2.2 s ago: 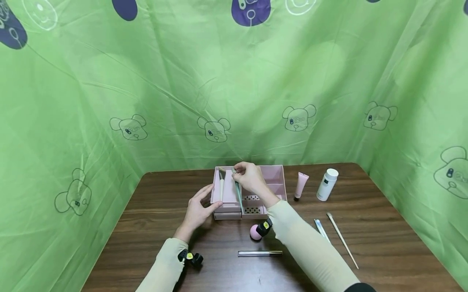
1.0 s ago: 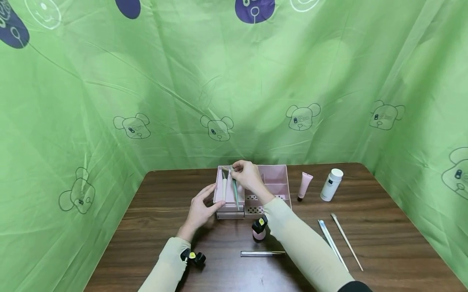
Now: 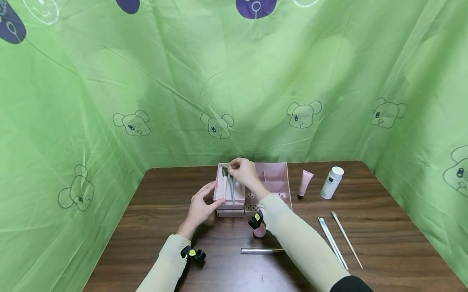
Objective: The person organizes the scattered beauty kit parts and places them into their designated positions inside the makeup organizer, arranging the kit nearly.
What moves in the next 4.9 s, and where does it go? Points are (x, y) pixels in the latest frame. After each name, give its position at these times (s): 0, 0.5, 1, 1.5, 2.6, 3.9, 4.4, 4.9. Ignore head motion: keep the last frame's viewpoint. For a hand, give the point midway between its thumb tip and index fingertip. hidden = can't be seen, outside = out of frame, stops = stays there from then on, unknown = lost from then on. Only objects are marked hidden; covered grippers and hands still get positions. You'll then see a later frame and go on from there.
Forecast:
right hand: (228, 168) (227, 166) (227, 166) (228, 167) (244, 171) (266, 180) (277, 183) (285, 186)

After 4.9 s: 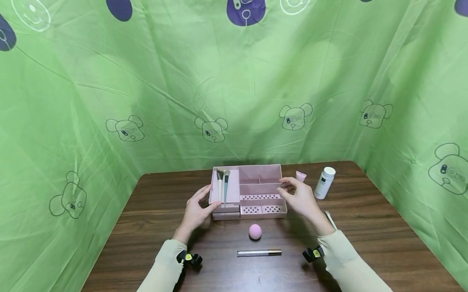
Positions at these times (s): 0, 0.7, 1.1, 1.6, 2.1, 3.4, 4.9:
slim beige makeup brush: (331, 220) (331, 220) (331, 220) (331, 220) (331, 220) (331, 220) (342, 238)
right hand: (279, 186) (294, 190) (302, 192) (311, 194) (317, 196) (330, 203) (330, 215)

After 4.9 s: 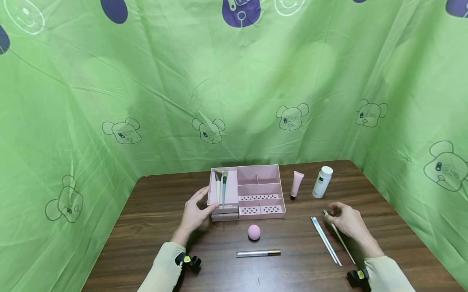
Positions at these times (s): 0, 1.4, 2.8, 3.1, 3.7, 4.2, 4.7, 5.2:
slim beige makeup brush: (339, 237) (337, 234) (307, 219) (300, 215) (292, 213) (284, 209) (277, 206) (273, 204)
right hand: (328, 214) (327, 218) (298, 202) (291, 199) (283, 195) (276, 192) (270, 190) (266, 188)

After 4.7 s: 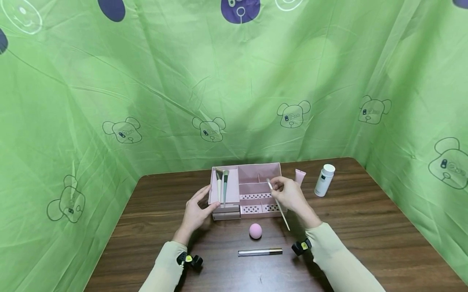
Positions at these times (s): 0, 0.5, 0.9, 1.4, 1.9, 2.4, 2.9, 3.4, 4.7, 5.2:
slim beige makeup brush: (279, 205) (274, 203) (268, 200) (261, 198) (255, 195) (251, 194) (246, 193) (242, 191) (233, 189) (233, 188)
right hand: (272, 189) (267, 187) (261, 184) (255, 182) (249, 179) (244, 178) (240, 176) (236, 174) stops

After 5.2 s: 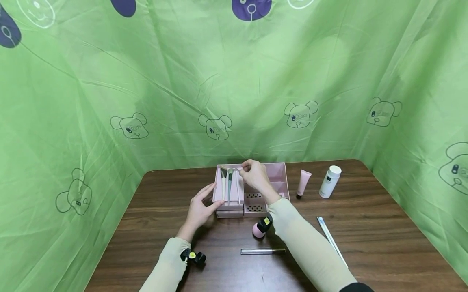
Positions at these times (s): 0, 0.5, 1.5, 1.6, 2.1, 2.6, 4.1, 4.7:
right hand: (241, 170) (244, 171) (257, 179) (259, 180) (268, 185) (278, 189) (304, 197) (314, 202)

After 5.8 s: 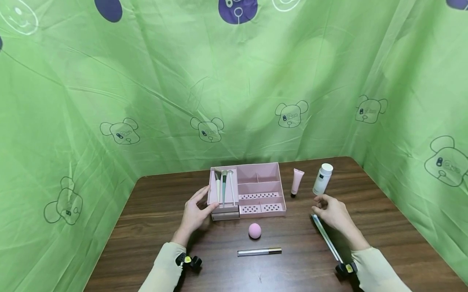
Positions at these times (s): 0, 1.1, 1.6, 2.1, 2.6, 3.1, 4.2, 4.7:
slim white makeup brush: (329, 239) (329, 239) (330, 239) (329, 238) (318, 227) (305, 219) (278, 202) (267, 196)
right hand: (315, 205) (317, 215) (320, 220) (319, 219) (309, 207) (298, 199) (272, 183) (261, 177)

